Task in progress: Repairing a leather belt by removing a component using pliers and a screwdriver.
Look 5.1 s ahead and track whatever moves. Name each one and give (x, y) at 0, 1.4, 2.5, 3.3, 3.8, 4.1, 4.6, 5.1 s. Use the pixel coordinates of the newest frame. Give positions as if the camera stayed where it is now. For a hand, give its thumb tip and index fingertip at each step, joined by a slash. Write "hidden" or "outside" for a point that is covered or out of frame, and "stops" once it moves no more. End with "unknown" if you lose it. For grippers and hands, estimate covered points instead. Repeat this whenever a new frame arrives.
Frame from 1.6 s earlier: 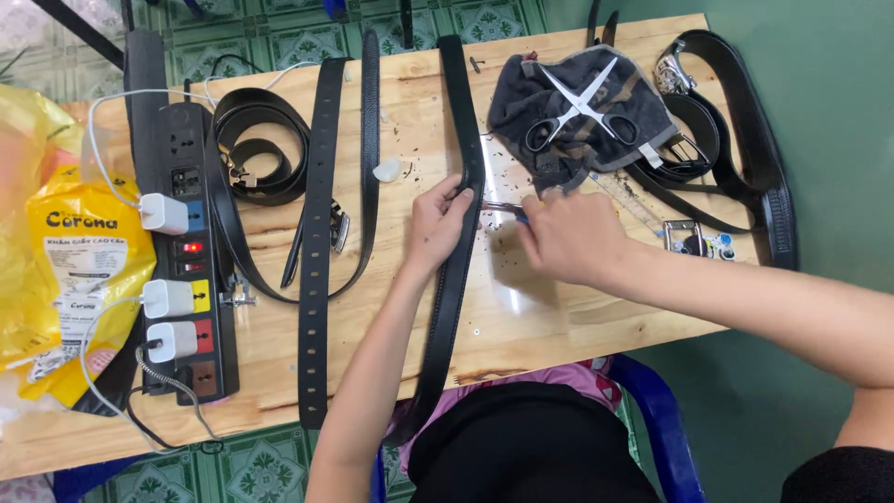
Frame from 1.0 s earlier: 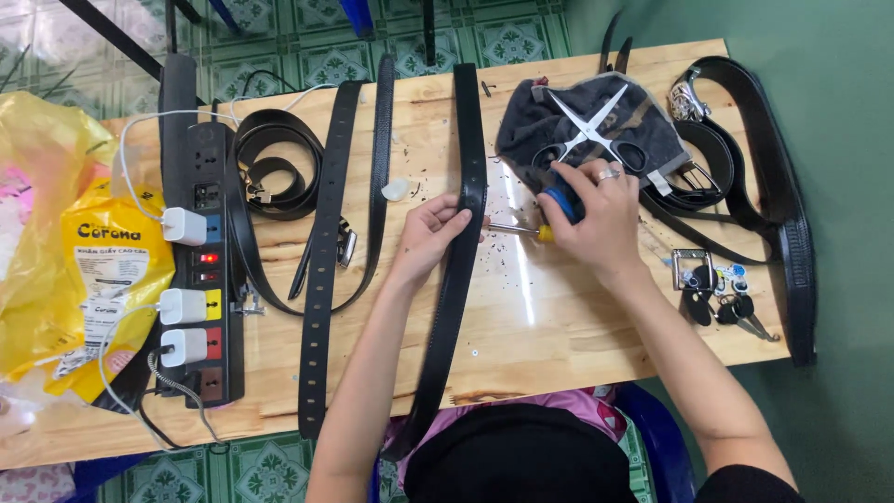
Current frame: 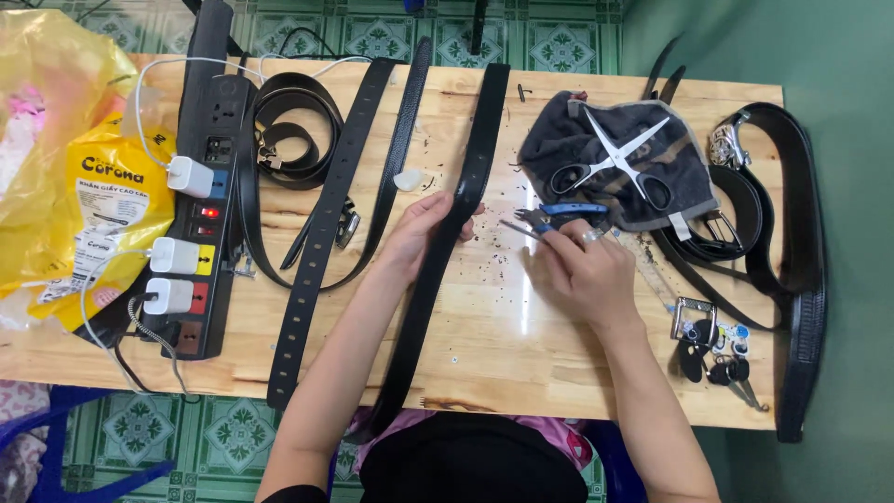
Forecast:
black leather belt strap: (453, 226) (451, 243) (450, 255) (451, 229) (467, 222) (470, 219) (479, 228) (477, 225)
yellow and red screwdriver: (553, 243) (565, 262) (559, 266) (539, 219) (554, 222) (551, 231) (552, 240) (550, 240)
left hand: (453, 196)/(465, 201) (459, 200)/(469, 211) (450, 213)/(458, 226) (453, 200)/(457, 187) (464, 209)/(463, 197) (467, 220)/(466, 199) (477, 234)/(472, 213) (477, 227)/(474, 203)
right hand: (546, 243)/(547, 239) (523, 247)/(502, 221) (492, 237)/(483, 232) (540, 246)/(538, 208) (553, 234)/(568, 221) (546, 245)/(561, 220) (535, 242)/(549, 224) (538, 240)/(554, 227)

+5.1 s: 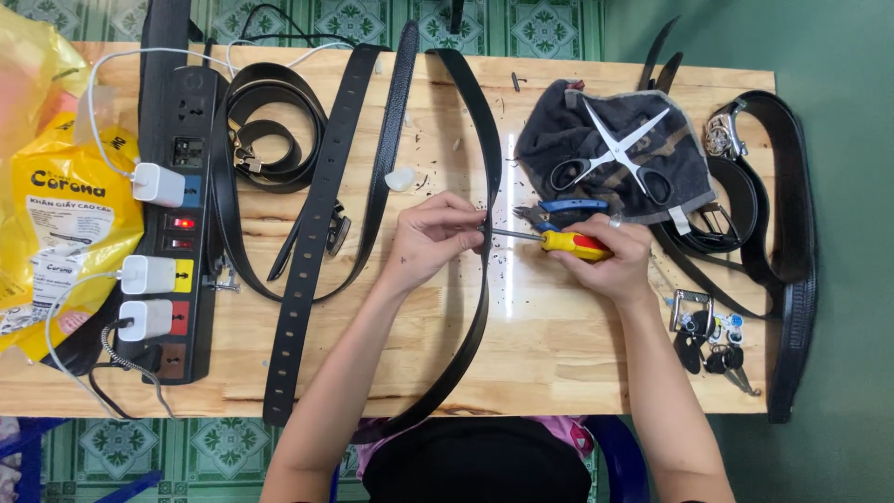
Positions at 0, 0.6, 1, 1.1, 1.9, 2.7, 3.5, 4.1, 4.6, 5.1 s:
black leather belt strap: (487, 235) (476, 226) (477, 227) (479, 228) (485, 232) (502, 250) (511, 253) (512, 254) (515, 256) (511, 265)
yellow and red screwdriver: (556, 242) (557, 232) (551, 242) (551, 244) (549, 252) (533, 258) (537, 260) (538, 265) (547, 266) (550, 273)
left hand: (487, 237)/(483, 211) (475, 223)/(476, 212) (477, 224)/(477, 212) (478, 226)/(479, 213) (484, 235)/(485, 222) (503, 254)/(504, 247) (507, 257)/(510, 250) (506, 257)/(511, 249) (507, 253)/(503, 254) (499, 263)/(498, 261)
right hand: (550, 247)/(565, 232) (558, 237)/(568, 222) (555, 251)/(554, 235) (555, 255)/(554, 240) (553, 269)/(548, 251) (531, 271)/(529, 253) (518, 260)/(518, 254) (517, 260)/(515, 254) (526, 265)/(526, 260) (526, 279)/(527, 267)

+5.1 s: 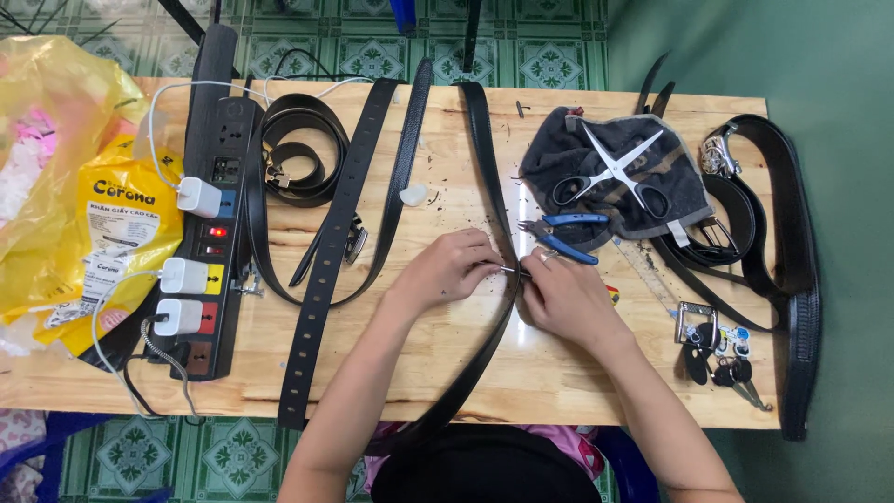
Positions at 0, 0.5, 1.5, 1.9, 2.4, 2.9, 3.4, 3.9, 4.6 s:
yellow and red screwdriver: (550, 279) (559, 278) (565, 276) (575, 280) (590, 276) (592, 271) (597, 269) (605, 272) (596, 284)
left hand: (501, 268)/(500, 267) (506, 270)/(503, 273) (503, 263)/(502, 261) (509, 268)/(509, 270) (517, 267)/(516, 268) (514, 266)/(515, 266) (523, 264)/(519, 270) (510, 265)/(515, 263) (518, 265)/(514, 267)

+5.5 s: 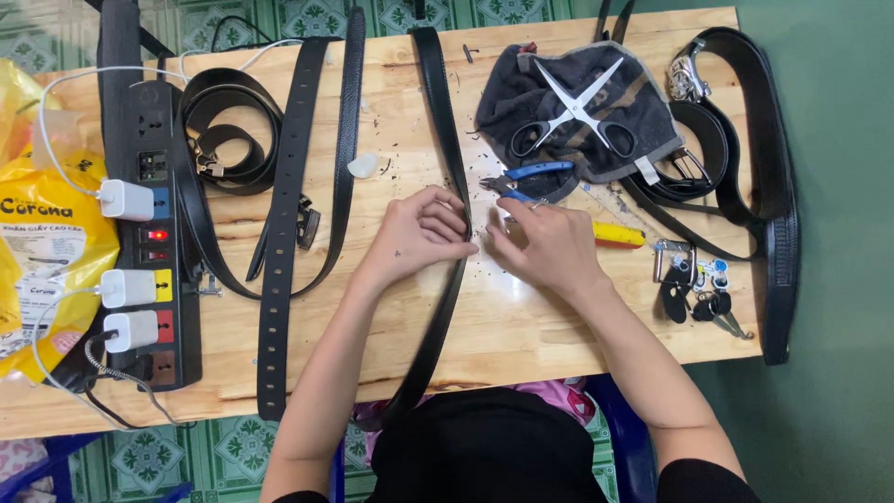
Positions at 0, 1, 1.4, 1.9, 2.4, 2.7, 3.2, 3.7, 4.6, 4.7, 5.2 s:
black leather belt strap: (465, 235) (457, 225) (461, 224) (466, 229) (468, 228) (471, 229) (472, 220) (489, 235) (473, 225) (444, 220) (410, 214)
left hand: (470, 255)/(464, 211) (446, 233)/(432, 155) (450, 234)/(433, 154) (459, 241)/(459, 176) (461, 236)/(461, 169) (463, 240)/(462, 169) (463, 225)/(448, 206) (490, 248)/(494, 227) (461, 232)/(477, 219) (445, 213)/(457, 199) (399, 175)/(409, 169)
right hand: (488, 232)/(499, 210) (482, 237)/(481, 223) (481, 247)/(493, 204) (484, 237)/(492, 192) (483, 241)/(499, 178) (482, 241)/(489, 179) (496, 232)/(488, 187) (502, 202)/(509, 180) (510, 199)/(511, 180) (513, 198)/(518, 174) (553, 176)/(562, 173)

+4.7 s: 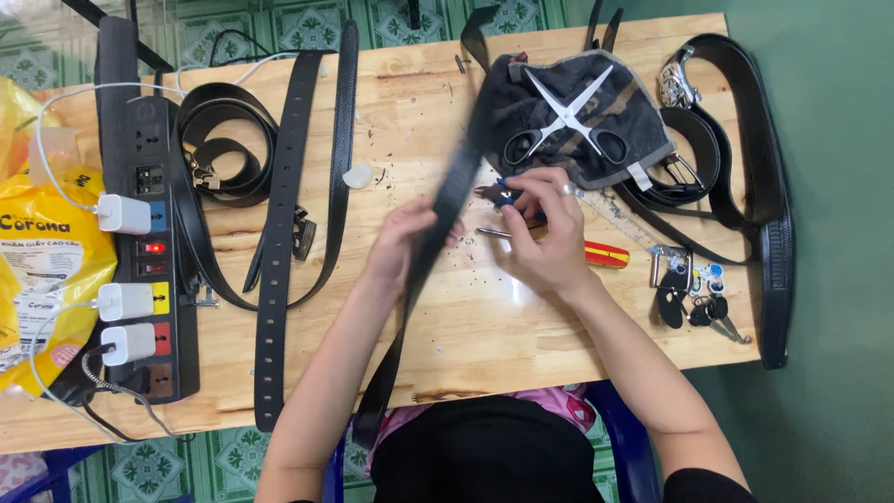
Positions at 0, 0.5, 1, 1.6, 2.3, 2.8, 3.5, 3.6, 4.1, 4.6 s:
black leather belt strap: (437, 226) (404, 221) (425, 222) (441, 213) (447, 226) (452, 229) (455, 234) (454, 235) (449, 228) (453, 224)
blue-handled cutting pliers: (510, 193) (514, 197) (524, 200) (481, 236) (482, 253) (483, 255) (491, 259) (492, 259) (487, 253) (483, 255)
left hand: (439, 219)/(450, 205) (392, 182)/(402, 176) (417, 202)/(432, 185) (428, 212)/(446, 202) (430, 222)/(443, 225) (438, 225)/(447, 227) (443, 231)/(453, 236) (442, 229)/(451, 237) (433, 219)/(446, 226) (434, 219)/(448, 223)
right hand: (505, 204)/(508, 180) (545, 181)/(554, 178) (521, 204)/(532, 188) (508, 223)/(485, 228) (503, 240)/(484, 252) (499, 239)/(484, 254) (499, 241)/(485, 257) (499, 241)/(484, 257) (501, 239)/(480, 253) (502, 238)/(482, 249)

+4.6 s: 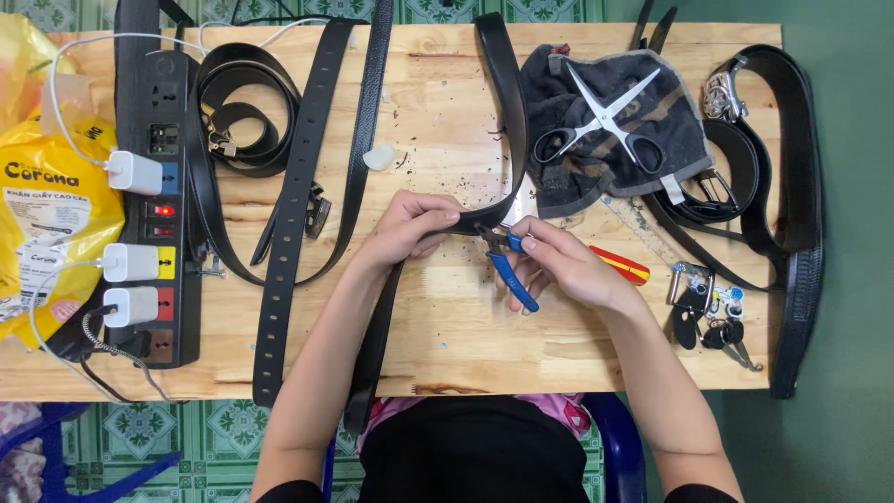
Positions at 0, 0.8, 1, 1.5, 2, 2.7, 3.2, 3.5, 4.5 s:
black leather belt strap: (475, 221) (471, 210) (471, 208) (473, 209) (474, 207) stops
left hand: (456, 214)/(470, 220) (452, 204)/(473, 199) (451, 204)/(473, 197) (455, 211)/(474, 200) (456, 212)/(475, 199) (461, 210)/(480, 194) stops
right hand: (526, 242)/(504, 252) (523, 234)/(500, 240) (525, 236)/(494, 241) (528, 239)/(499, 245) (528, 236)/(502, 242) (525, 232)/(503, 239) (516, 232)/(486, 235) (520, 231)/(490, 228) (524, 234)/(493, 234)

